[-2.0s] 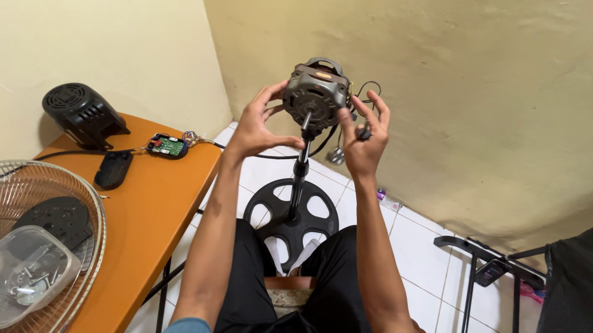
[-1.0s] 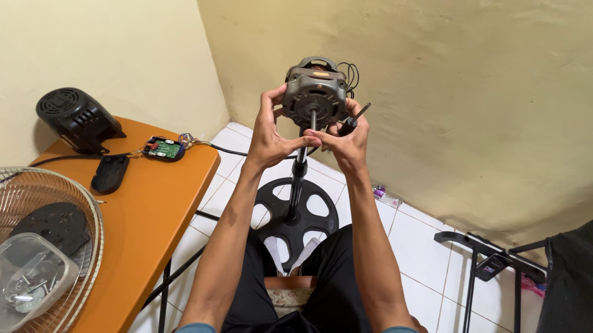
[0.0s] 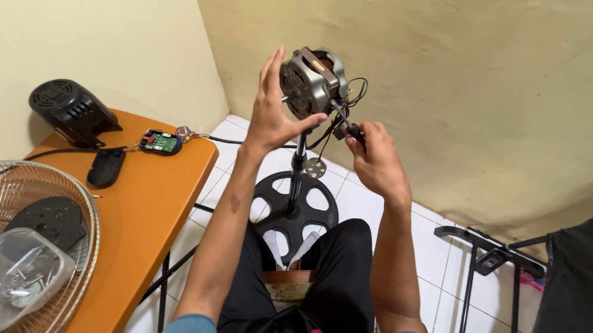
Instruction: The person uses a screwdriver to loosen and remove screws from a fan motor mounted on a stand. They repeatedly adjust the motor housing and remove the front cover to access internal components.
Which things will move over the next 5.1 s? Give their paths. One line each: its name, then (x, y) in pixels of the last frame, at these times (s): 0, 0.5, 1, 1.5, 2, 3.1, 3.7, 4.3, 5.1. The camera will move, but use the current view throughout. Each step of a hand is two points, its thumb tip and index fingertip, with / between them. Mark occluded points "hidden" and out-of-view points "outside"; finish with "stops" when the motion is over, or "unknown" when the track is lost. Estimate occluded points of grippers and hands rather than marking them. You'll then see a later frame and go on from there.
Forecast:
black-handled screwdriver: (355, 132) (356, 119) (362, 109) (358, 104) (365, 123) (358, 115) (363, 123) (353, 123) (361, 146)
metal screwdriver shaft: (340, 113) (333, 107) (335, 104) (332, 102) (340, 108) (340, 101) (339, 113) (338, 113) (342, 121)
left hand: (326, 119)/(279, 51) (322, 116)/(292, 53) (319, 117)/(293, 55) (317, 117)/(292, 55) (325, 107)/(289, 57) (330, 109)/(287, 58) (325, 126)/(288, 55) (330, 114)/(293, 57) (315, 138)/(283, 73)
right hand: (346, 134)/(348, 127) (341, 120)/(350, 111) (339, 112)/(355, 109) (334, 106)/(356, 107) (344, 118)/(368, 122) (338, 109)/(362, 116) (340, 122)/(363, 122) (335, 119)/(359, 126) (349, 137)/(358, 142)

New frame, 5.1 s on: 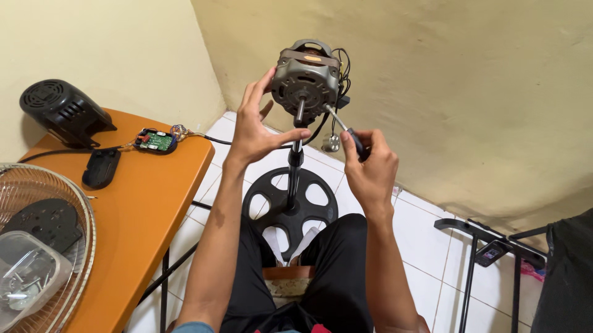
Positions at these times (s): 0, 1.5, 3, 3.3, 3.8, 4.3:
black-handled screwdriver: (357, 143) (356, 111) (336, 132) (341, 130) (338, 158) (341, 136)
metal screwdriver shaft: (337, 118) (322, 103) (312, 112) (319, 113) (313, 131) (323, 111)
left hand: (310, 136)/(276, 71) (305, 109)/(276, 65) (282, 80)/(274, 55) (297, 74)/(302, 54) (295, 82)/(305, 67) (305, 104)/(306, 66)
right hand: (345, 134)/(354, 139) (338, 109)/(345, 101) (330, 127)/(336, 123) (341, 129)/(342, 127) (334, 159)/(334, 148) (334, 133)/(338, 123)

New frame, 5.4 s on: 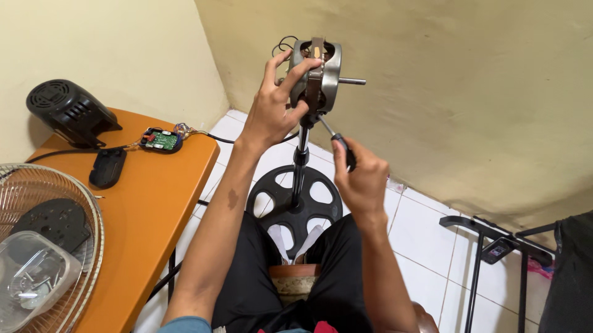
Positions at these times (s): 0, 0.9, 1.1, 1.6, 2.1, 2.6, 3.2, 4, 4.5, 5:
metal fan motor: (315, 75) (322, 71) (312, 65) (309, 62) (300, 58) stops
black-handled screwdriver: (344, 149) (326, 148) (328, 139) (329, 126) (342, 129) (322, 142) (342, 129) (334, 120) (346, 126) (342, 141)
metal screwdriver shaft: (326, 125) (328, 121) (327, 112) (326, 105) (331, 101) (307, 116) (298, 104) (316, 122) (319, 125) (324, 139)
left hand: (303, 102)/(314, 62) (332, 94)/(321, 58) (332, 92)/(313, 58) (324, 83)/(305, 50) (320, 80)/(299, 43) (303, 108)/(314, 116) (297, 109)/(311, 87) (316, 126)/(326, 117) (306, 128)/(310, 118) (322, 143)/(320, 133)
right hand: (336, 142)/(341, 137) (325, 142)/(326, 142) (327, 131)/(327, 134) (329, 117)/(327, 127) (341, 119)/(335, 125) (334, 143)/(313, 151) (353, 131)/(334, 126) (337, 125)/(330, 113) (346, 128)/(342, 116) (343, 139)/(340, 136)

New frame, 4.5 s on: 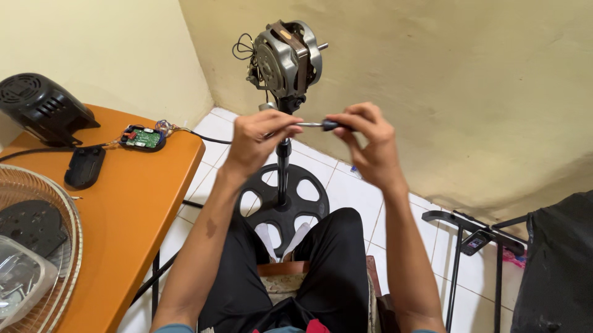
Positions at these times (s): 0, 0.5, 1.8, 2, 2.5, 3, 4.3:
black-handled screwdriver: (335, 125) (332, 140) (308, 128) (314, 133) (330, 125) (325, 123) (330, 121)
metal screwdriver shaft: (309, 124) (313, 139) (306, 106) (304, 105) (308, 105) stops
left hand: (295, 127)/(299, 117) (311, 143)/(310, 132) (304, 80)/(297, 42) (299, 77)/(291, 39) (298, 78)/(290, 41) stops
right hand: (335, 127)/(331, 115) (332, 138)/(329, 135) (303, 123)/(308, 126) (310, 121)/(314, 124) (322, 117)/(324, 116) stops

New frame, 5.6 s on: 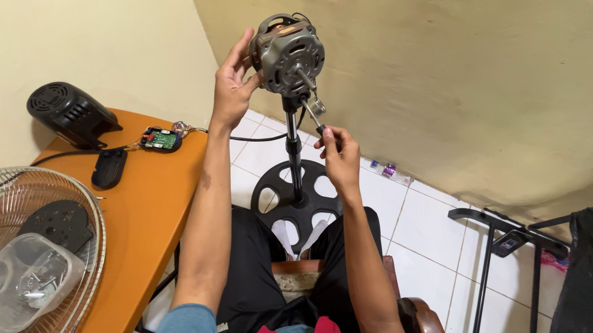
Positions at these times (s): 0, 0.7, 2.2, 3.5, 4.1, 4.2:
metal fan motor: (287, 56) (291, 51) (287, 60) (303, 60) stops
black-handled screwdriver: (325, 135) (329, 118) (324, 132) (335, 125) (295, 181) (293, 187)
metal screwdriver shaft: (311, 113) (320, 95) (316, 109) (338, 95) (281, 162) (254, 156)
left hand: (270, 73)/(250, 31) (275, 72)/(266, 67) (260, 93)/(270, 88) (292, 112)/(296, 105) (270, 146)/(278, 142) (236, 134)/(247, 130)
right hand: (326, 129)/(321, 130) (330, 116)/(330, 115) (323, 128)/(325, 122) (341, 114)/(333, 104) (297, 173)/(281, 178) (298, 180)/(282, 183)

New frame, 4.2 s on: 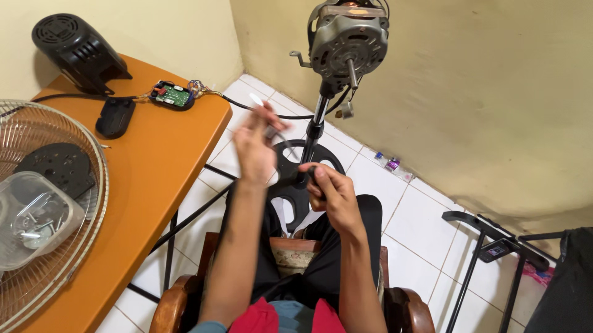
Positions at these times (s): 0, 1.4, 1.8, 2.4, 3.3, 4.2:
black-handled screwdriver: (313, 176) (351, 167) (351, 167) (355, 170) (347, 133) (333, 113)
metal screwdriver shaft: (279, 137) (328, 160) (326, 159) (320, 152) (346, 114) hidden
left hand: (265, 111)/(276, 108) (329, 166)/(337, 147) (326, 162)/(329, 153) (323, 154)/(328, 150) (343, 94)/(326, 55) (318, 85)/(327, 90)
right hand: (321, 169)/(302, 169) (336, 166)/(342, 158) (334, 163)/(338, 156) (337, 171)/(343, 157) (343, 132)/(343, 120) (335, 110)/(332, 103)

